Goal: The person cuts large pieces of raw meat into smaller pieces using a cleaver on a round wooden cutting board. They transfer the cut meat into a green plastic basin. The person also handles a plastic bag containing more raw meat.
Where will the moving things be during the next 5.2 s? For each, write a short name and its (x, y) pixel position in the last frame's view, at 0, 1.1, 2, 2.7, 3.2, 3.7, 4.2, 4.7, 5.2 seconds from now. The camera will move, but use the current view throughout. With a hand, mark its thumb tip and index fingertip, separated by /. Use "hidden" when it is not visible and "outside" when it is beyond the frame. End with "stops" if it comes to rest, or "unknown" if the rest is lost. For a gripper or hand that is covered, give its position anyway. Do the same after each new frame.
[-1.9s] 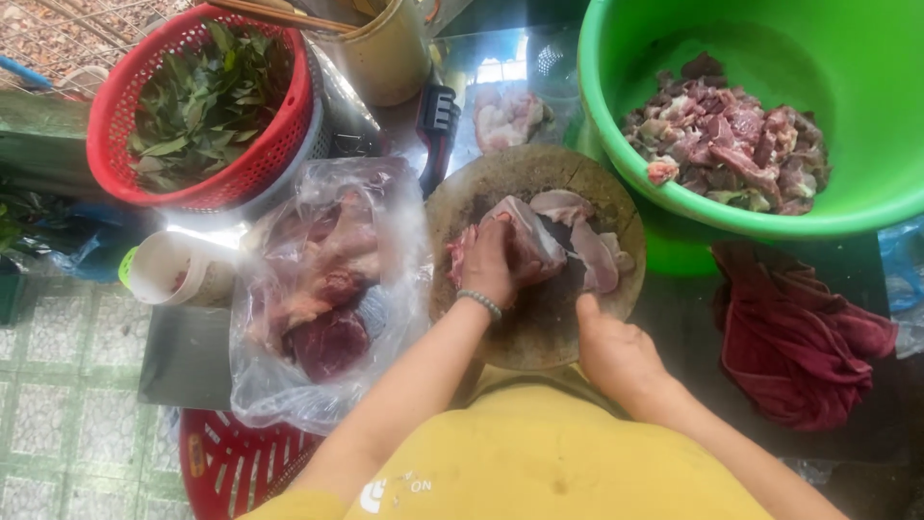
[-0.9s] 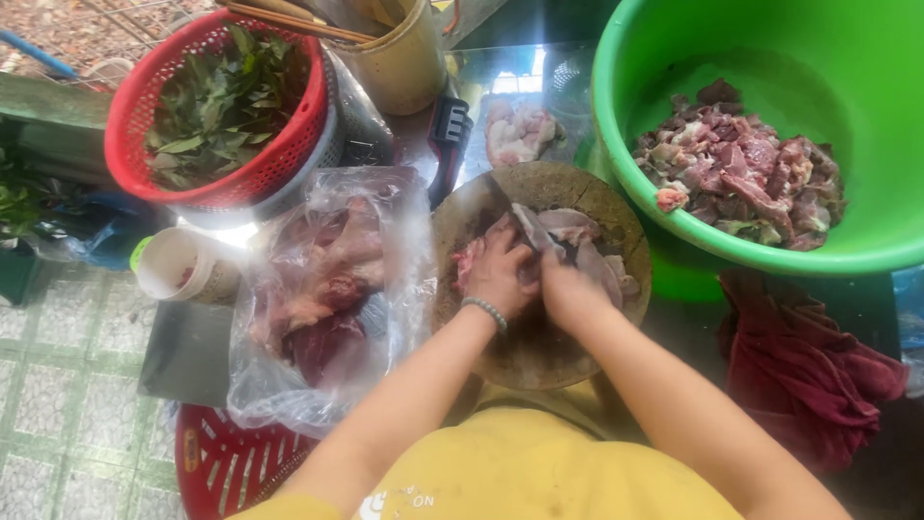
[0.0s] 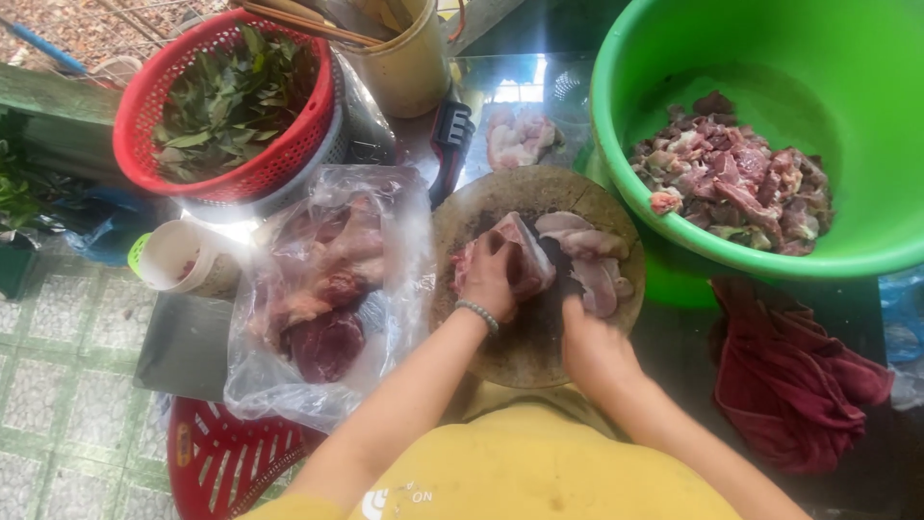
dark-bladed cleaver: (550, 267) (509, 217) (543, 289) (604, 333) (558, 291) (484, 212) (507, 233) (553, 294) (551, 305)
large chunk of raw meat: (520, 254) (500, 248) (509, 255) (510, 253) (513, 249) (500, 243) (504, 253) stops
left hand: (533, 285)/(520, 248) (525, 289)/(520, 252) (516, 279)/(503, 236) (512, 277)/(504, 252) (515, 272)/(504, 242) (514, 274)/(510, 243) (509, 287)/(505, 258) (509, 269)/(501, 247) (509, 278)/(499, 244)
right hand: (575, 334)/(573, 311) (549, 292)/(547, 262) (587, 360)/(581, 341) (661, 395)/(663, 384) (582, 360)/(581, 332) (526, 277)/(524, 261) (555, 301)/(548, 272) (601, 379)/(595, 342) (578, 405)/(599, 406)

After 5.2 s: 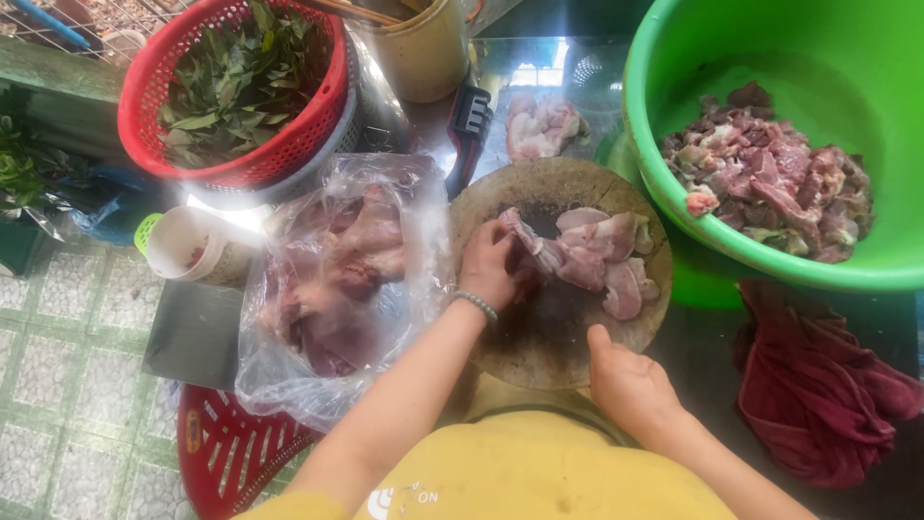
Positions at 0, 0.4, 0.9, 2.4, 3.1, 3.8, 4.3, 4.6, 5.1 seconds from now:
dark-bladed cleaver: (569, 298) (525, 236) (551, 269) (543, 273) (573, 282) (546, 275) (518, 230) (585, 323) (555, 303)
left hand: (527, 269)/(517, 233) (526, 269)/(521, 238) (524, 271)/(521, 247) (521, 276)/(520, 238) (523, 271)/(511, 252) (521, 277)/(511, 253) (519, 273)/(505, 250) (519, 270)/(503, 249) (512, 270)/(507, 236)
right hand: (593, 400)/(615, 402) (565, 309)/(565, 292) (588, 342)/(585, 307) (584, 348)/(582, 322) (624, 351)/(631, 344) (584, 339)/(588, 332) (554, 304)/(551, 280) (620, 391)/(627, 384) (581, 360)/(584, 364)

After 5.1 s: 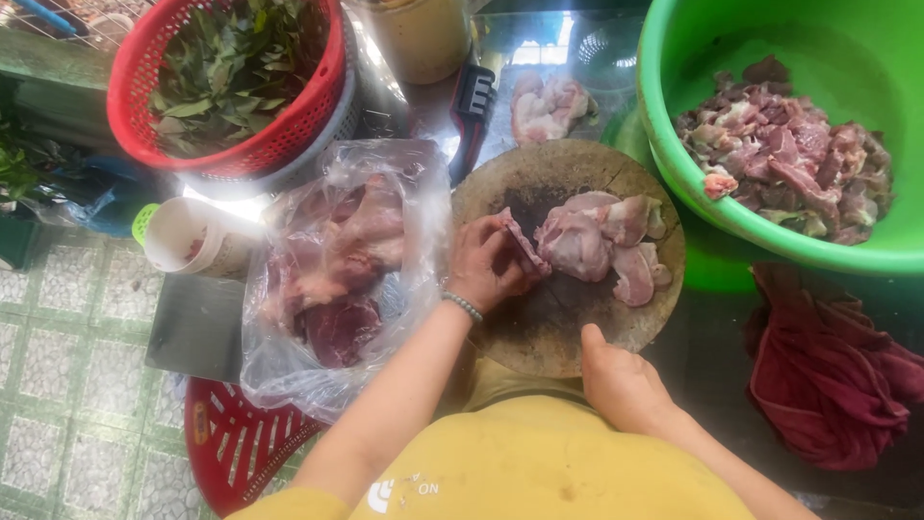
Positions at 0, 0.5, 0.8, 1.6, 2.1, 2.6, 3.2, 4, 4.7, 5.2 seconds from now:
dark-bladed cleaver: (563, 296) (502, 212) (545, 276) (588, 319) (563, 298) (499, 222) (500, 221) (557, 233) (509, 246) (541, 282)
large chunk of raw meat: (518, 246) (511, 248) (515, 254) (515, 254) (518, 255) (506, 257) (507, 256) (510, 263) stops
left hand: (519, 263)/(514, 228) (517, 260)/(507, 235) (516, 265)/(506, 247) (517, 261)/(502, 246) (512, 280)/(501, 242) (516, 285)/(505, 255) (516, 283)/(503, 266) (520, 287)/(509, 262) (511, 277)/(501, 235) (510, 277)/(502, 251)
right hand: (590, 354)/(593, 358) (542, 273)/(538, 251) (584, 343)/(585, 322) (632, 397)/(638, 378) (600, 366)/(597, 352) (539, 285)/(537, 267) (538, 281)/(540, 263) (578, 301)/(577, 282) (562, 313)/(555, 290) (584, 352)/(582, 320)

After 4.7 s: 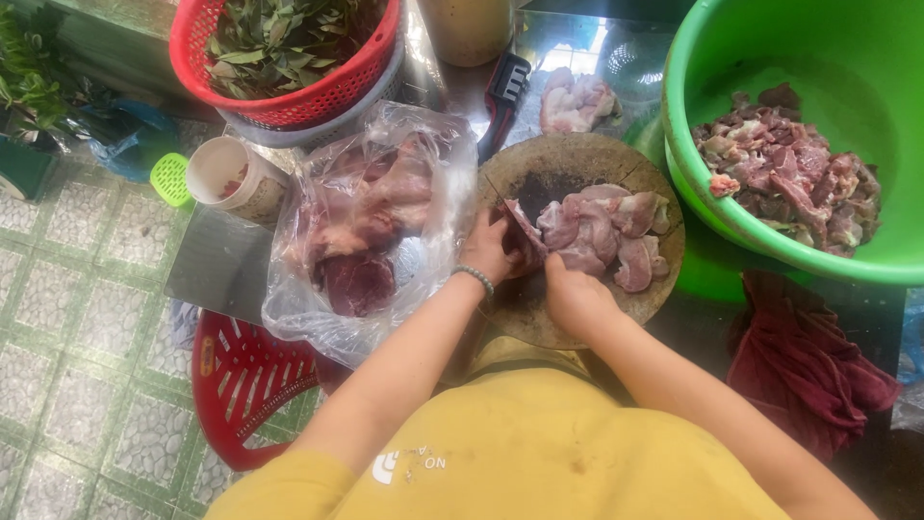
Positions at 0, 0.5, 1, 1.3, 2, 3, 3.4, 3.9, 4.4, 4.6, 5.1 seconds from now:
dark-bladed cleaver: (520, 221) (545, 259) (513, 211) (576, 291) (504, 207) (568, 274) (539, 267) (502, 208) (507, 210) (494, 192) (591, 206)
large chunk of raw meat: (520, 240) (522, 243) (520, 243) (517, 240) (511, 238) (513, 240) (511, 237) (510, 235) (511, 236) (497, 222) (502, 244)
pile of raw meat slices: (606, 234) (606, 234) (606, 234) (606, 234) (606, 234) (606, 234) (606, 234) (606, 234) (606, 234) (606, 234) (626, 220)
left hand: (517, 252)/(513, 211) (515, 253)/(511, 227) (514, 252)/(508, 225) (513, 250)/(504, 231) (517, 250)/(504, 218) (511, 250)/(504, 234) (504, 234)/(489, 216) (512, 246)/(495, 210) (511, 244)/(503, 213) (502, 241)/(491, 220) (479, 232)/(489, 220)
right hand: (562, 289)/(557, 268) (578, 328)/(579, 299) (555, 282)/(546, 243) (615, 347)/(619, 341) (531, 265)/(531, 241) (598, 336)/(605, 333) (580, 333)/(574, 308) (535, 267)/(534, 235) (541, 281)/(538, 253) (517, 261)/(530, 238) (605, 273)/(615, 259)

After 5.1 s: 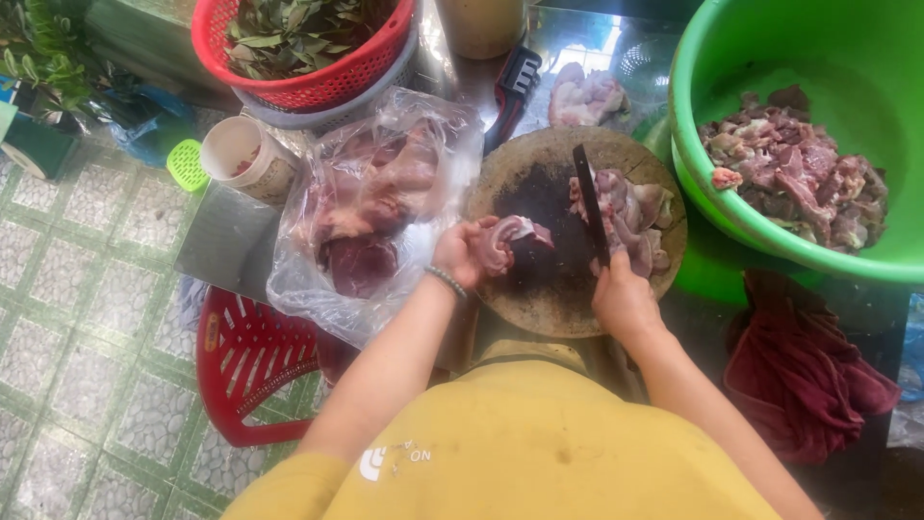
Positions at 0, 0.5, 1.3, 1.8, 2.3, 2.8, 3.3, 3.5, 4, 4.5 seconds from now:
dark-bladed cleaver: (592, 205) (564, 257) (511, 255) (548, 277) (502, 244) (562, 249) (548, 249) (539, 284) (493, 246) (559, 272)
large chunk of raw meat: (504, 240) (523, 254) (513, 257) (507, 264) (513, 254) (521, 260) (521, 260) (507, 275) (505, 273) (494, 252)
pile of raw meat slices: (625, 218) (603, 227) stops
left hand: (482, 227)/(491, 217) (510, 266)/(503, 262) (494, 278)/(496, 271) (498, 281)/(485, 256) (500, 282)/(501, 270) (503, 287)/(507, 266) (504, 288)/(507, 269) (502, 288)/(500, 267) (501, 285)/(503, 273) (496, 219)/(506, 216)
right hand: (603, 271)/(614, 258) (596, 317)/(603, 313) (568, 303)/(560, 284) (590, 362)/(611, 359) (557, 294)/(550, 280) (599, 309)/(606, 305) (588, 305)/(594, 302) (584, 326)/(589, 324) (526, 297)/(531, 291) (590, 333)/(595, 330)

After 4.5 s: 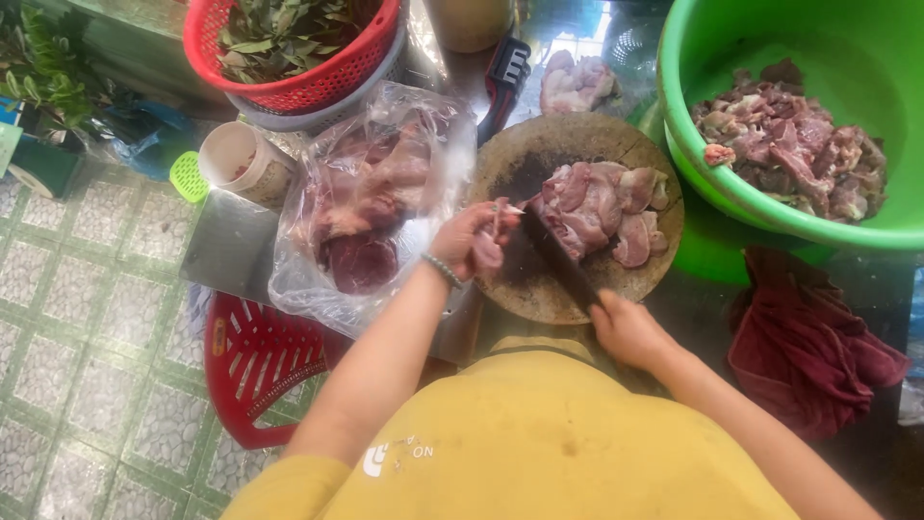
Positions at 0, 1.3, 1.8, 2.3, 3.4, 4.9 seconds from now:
dark-bladed cleaver: (557, 257) (531, 251) (508, 224) (550, 228) (504, 218) (543, 232)
large chunk of raw meat: (491, 240) (516, 254) (526, 261) (523, 258) (522, 265) (517, 254)
left hand: (491, 206)/(500, 203) (508, 245)/(507, 248) (523, 262)/(506, 259) (516, 251)/(513, 262) (519, 262)/(513, 259) (506, 222)/(525, 235)
right hand: (590, 316)/(596, 314) (570, 303)/(570, 291) (559, 286)/(555, 262) (587, 283)/(588, 274) (552, 266)/(548, 256) (572, 289)/(578, 285)

